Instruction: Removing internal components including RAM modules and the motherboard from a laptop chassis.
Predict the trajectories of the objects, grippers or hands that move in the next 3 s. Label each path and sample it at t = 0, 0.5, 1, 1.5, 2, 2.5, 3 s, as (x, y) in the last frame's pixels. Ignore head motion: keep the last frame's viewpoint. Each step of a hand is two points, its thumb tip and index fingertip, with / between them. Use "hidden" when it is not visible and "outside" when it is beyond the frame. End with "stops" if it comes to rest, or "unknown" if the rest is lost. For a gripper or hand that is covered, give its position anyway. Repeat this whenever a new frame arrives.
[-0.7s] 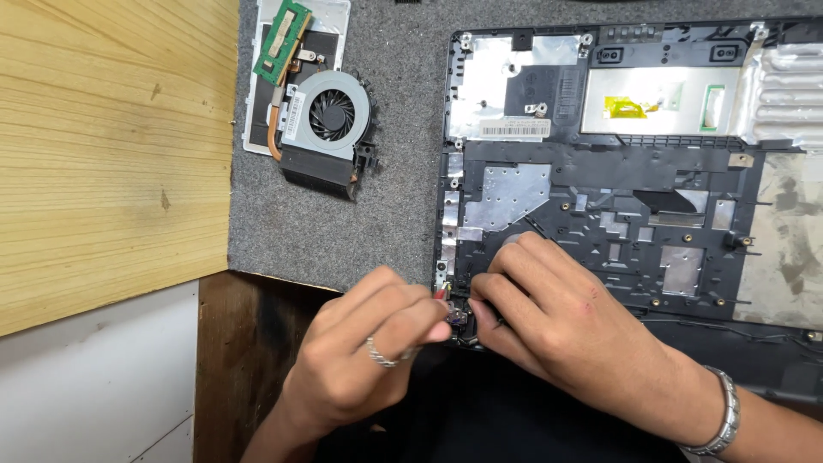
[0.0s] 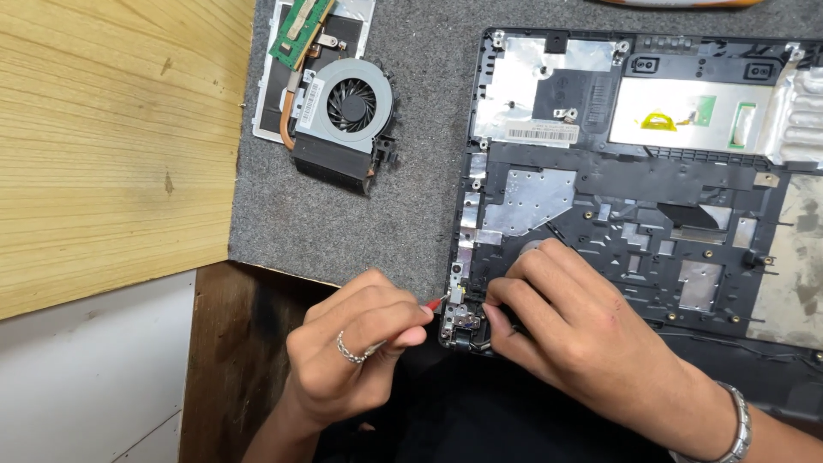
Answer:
small red screwdriver: (424, 310) (426, 308) (381, 287) (370, 309) (370, 285) (398, 237) hidden
left hand: (422, 327)/(423, 317) (428, 325)/(430, 316) (378, 281)/(396, 286) (388, 310)/(389, 308) (366, 284)/(393, 292) (404, 231)/(414, 246) (413, 215)/(437, 256)
right hand: (484, 299)/(498, 299) (483, 302)/(495, 301) (481, 297)/(493, 299) (474, 307)/(490, 303) (465, 304)/(483, 301) (471, 296)/(494, 308) (516, 306)/(502, 347)

